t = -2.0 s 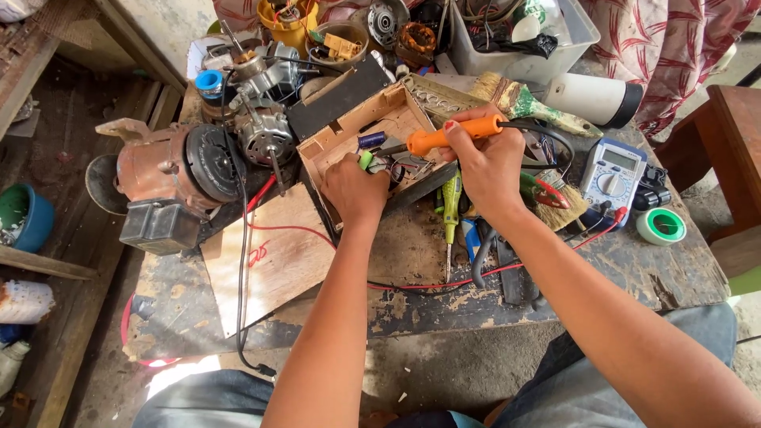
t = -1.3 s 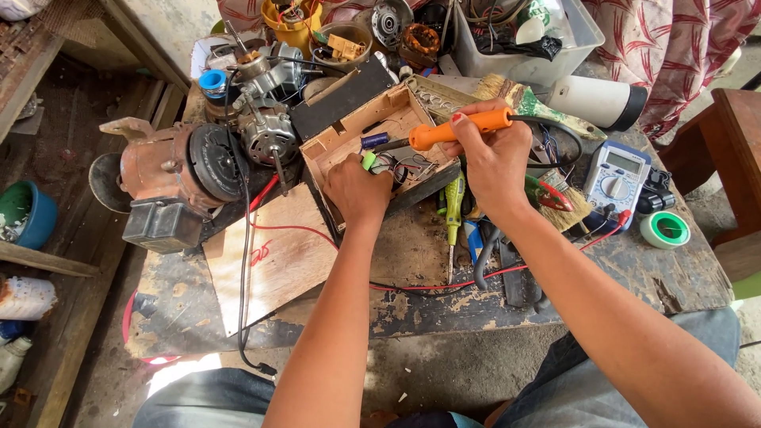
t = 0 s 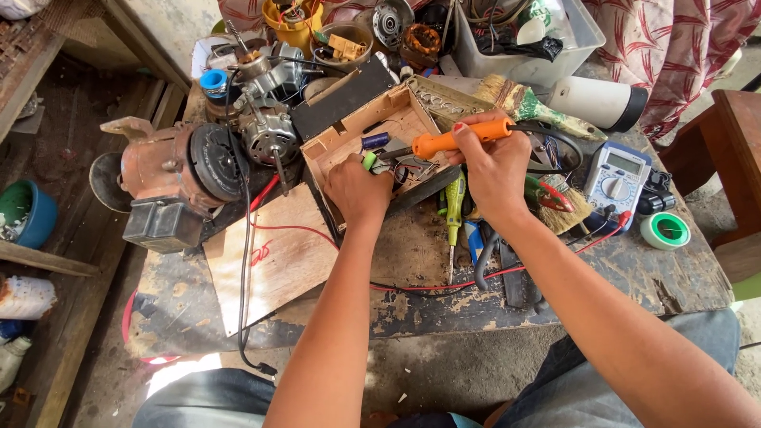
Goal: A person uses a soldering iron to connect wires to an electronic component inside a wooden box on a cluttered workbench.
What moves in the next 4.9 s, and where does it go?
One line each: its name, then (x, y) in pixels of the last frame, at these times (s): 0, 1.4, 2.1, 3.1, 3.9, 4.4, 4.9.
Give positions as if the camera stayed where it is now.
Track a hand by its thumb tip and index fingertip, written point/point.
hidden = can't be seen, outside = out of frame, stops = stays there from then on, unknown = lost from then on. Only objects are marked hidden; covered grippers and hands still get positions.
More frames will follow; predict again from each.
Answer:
orange soldering iron: (445, 141) (457, 133) (453, 129) (447, 120) (435, 100) (402, 112) (406, 106)
black plastic electronic component: hidden (348, 181) (337, 157) (354, 165) (342, 160) hidden hidden
left hand: (382, 177)/(363, 164) (350, 198)/(339, 174) (328, 129)/(350, 152) (341, 144)/(363, 157) (361, 153)/(344, 153) (358, 164)/(329, 142) (367, 163)/(361, 143)
right hand: (462, 127)/(460, 123) (480, 118)/(476, 114) (493, 104)/(480, 115) (432, 113)/(439, 111) (403, 99)/(410, 100) (381, 133)/(393, 111) (383, 124)/(396, 116)

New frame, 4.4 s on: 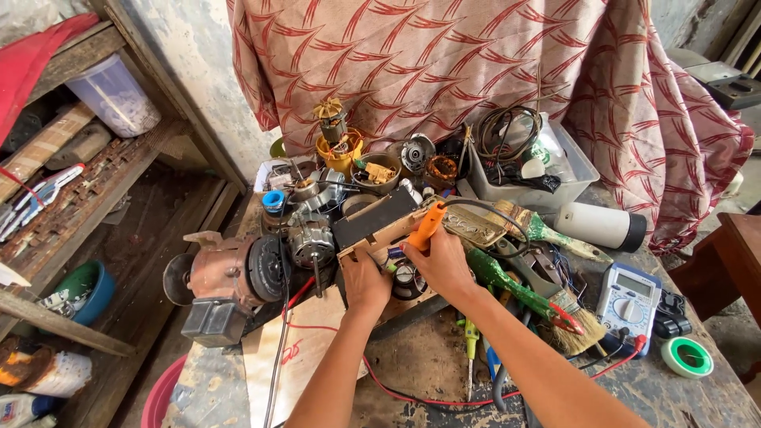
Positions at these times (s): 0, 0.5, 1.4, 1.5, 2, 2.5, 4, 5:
orange soldering iron: (423, 233) (426, 228) (441, 226) (436, 225) (448, 225) (431, 228) (428, 231) (441, 229)
black plastic electronic component: hidden hidden hidden hidden hidden hidden (361, 268) (392, 270)
green cylindrical battery: (390, 269) hidden hidden hidden hidden hidden (392, 288) hidden
left hand: (384, 272)/(361, 251) (392, 271)/(388, 253) (403, 262)/(393, 243) (407, 262)/(400, 255) (395, 256)/(402, 250) (409, 275)/(397, 259) (398, 277)/(400, 266) (402, 280)/(399, 266)
right hand: (405, 249)/(416, 232) (407, 242)/(418, 236) (421, 236)/(430, 231) (421, 241)/(430, 233) (419, 233)/(432, 233) (415, 244)/(424, 234) (407, 250)/(413, 246) (420, 241)/(429, 232)

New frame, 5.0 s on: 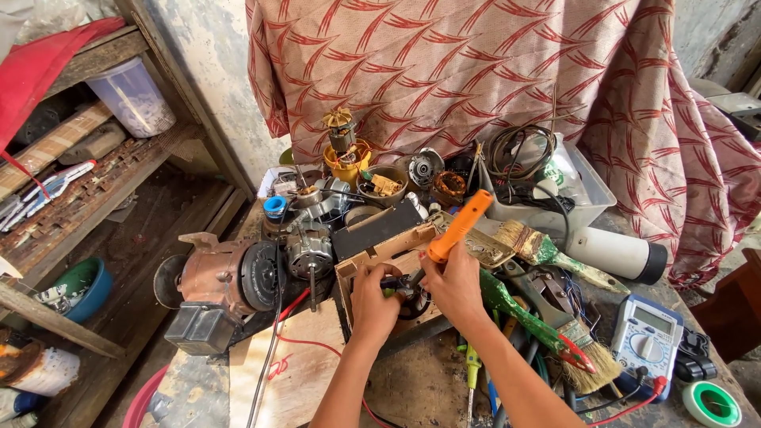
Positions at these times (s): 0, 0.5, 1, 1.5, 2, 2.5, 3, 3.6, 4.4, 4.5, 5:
black plastic electronic component: (391, 284) (384, 290) hidden hidden hidden (372, 291) (379, 291) (378, 290) (375, 290) (372, 288) (378, 277)
dark blue cylindrical capacitor: hidden hidden hidden (389, 288) (388, 290) (383, 274) (375, 278) hidden hidden hidden hidden
left hand: (402, 295)/(398, 280) (392, 293)/(390, 283) (391, 284)/(388, 276) (393, 299)/(396, 276) (354, 313)/(361, 281) (377, 313)/(376, 274) (397, 317)/(381, 271) (405, 310)/(379, 273) (402, 301)/(382, 273) (394, 294)/(380, 269) (390, 281)/(391, 286)
right hand: (422, 254)/(432, 246) (417, 255)/(430, 250) (415, 255)/(427, 248) (414, 258)/(424, 252) (414, 260)/(425, 253) (408, 264)/(414, 251) (408, 267)/(415, 255) (410, 270)/(415, 255) (421, 252)/(429, 242) (421, 255)/(428, 244) (413, 258)/(420, 245)

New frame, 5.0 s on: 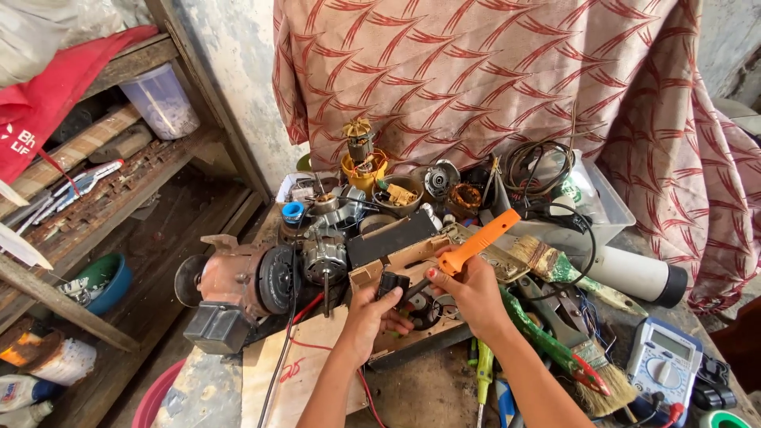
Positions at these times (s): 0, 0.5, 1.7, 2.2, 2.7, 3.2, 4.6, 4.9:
orange soldering iron: (460, 254) (470, 254) (478, 254) (464, 256) (465, 257) (463, 259) (467, 257) (470, 256)
dark blue cylindrical capacitor: hidden hidden (388, 285) (385, 284) hidden hidden (399, 305) (401, 305)
left hand: (404, 291)/(404, 296) (407, 296)/(406, 300) (404, 287)/(413, 305) (395, 284)/(414, 303) (384, 299)/(390, 293) (387, 312)/(383, 294) (394, 308)/(400, 288) (401, 309)/(403, 293)
right hand: (428, 269)/(435, 258) (439, 265)/(447, 255) (448, 261)/(453, 253) (439, 269)/(444, 259) (435, 270)/(444, 261) (433, 272)/(442, 265) (437, 269)/(444, 263) (438, 266)/(446, 260)

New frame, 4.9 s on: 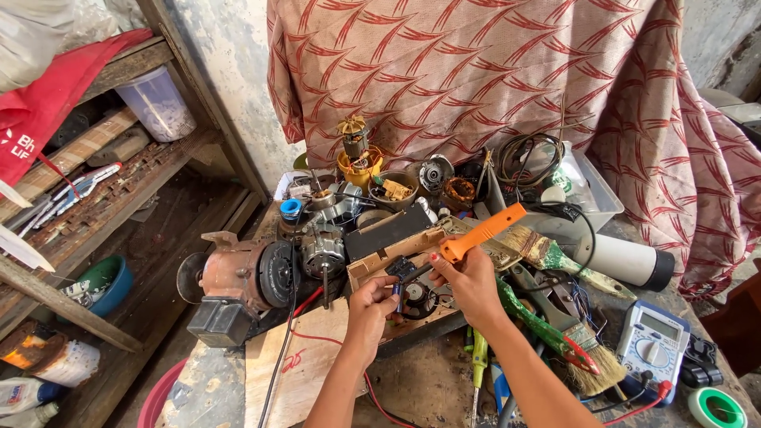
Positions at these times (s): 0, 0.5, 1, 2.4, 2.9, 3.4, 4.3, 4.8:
black plastic electronic component: (401, 270) (401, 270) (402, 271) (397, 284) (400, 283) (398, 285) stops

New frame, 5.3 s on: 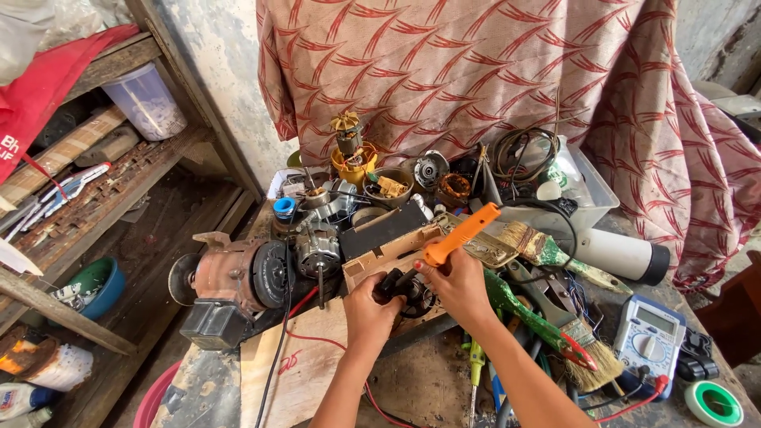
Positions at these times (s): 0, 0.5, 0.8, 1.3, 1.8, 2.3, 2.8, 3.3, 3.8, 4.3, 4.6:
orange soldering iron: (446, 246) (443, 249) (446, 247) (447, 248) (466, 241) (447, 249) (456, 246) (454, 245) (463, 245) stops
left hand: (407, 297)/(389, 275) (407, 299)/(389, 277) (407, 299)/(390, 276) (408, 304)/(387, 280) (385, 278)/(400, 297) (382, 280)/(398, 297) (383, 279)/(400, 293) (386, 276)/(393, 302) (385, 275)/(386, 305) (386, 276)/(390, 304) (386, 278)/(398, 305)
right hand: (418, 261)/(428, 254) (416, 268)/(425, 256) (416, 264)/(425, 255) (418, 260)/(431, 256) (437, 248)/(443, 242) (418, 265)/(426, 255) (426, 257)/(434, 252) (425, 263)/(428, 256) (433, 255)/(440, 246) stops

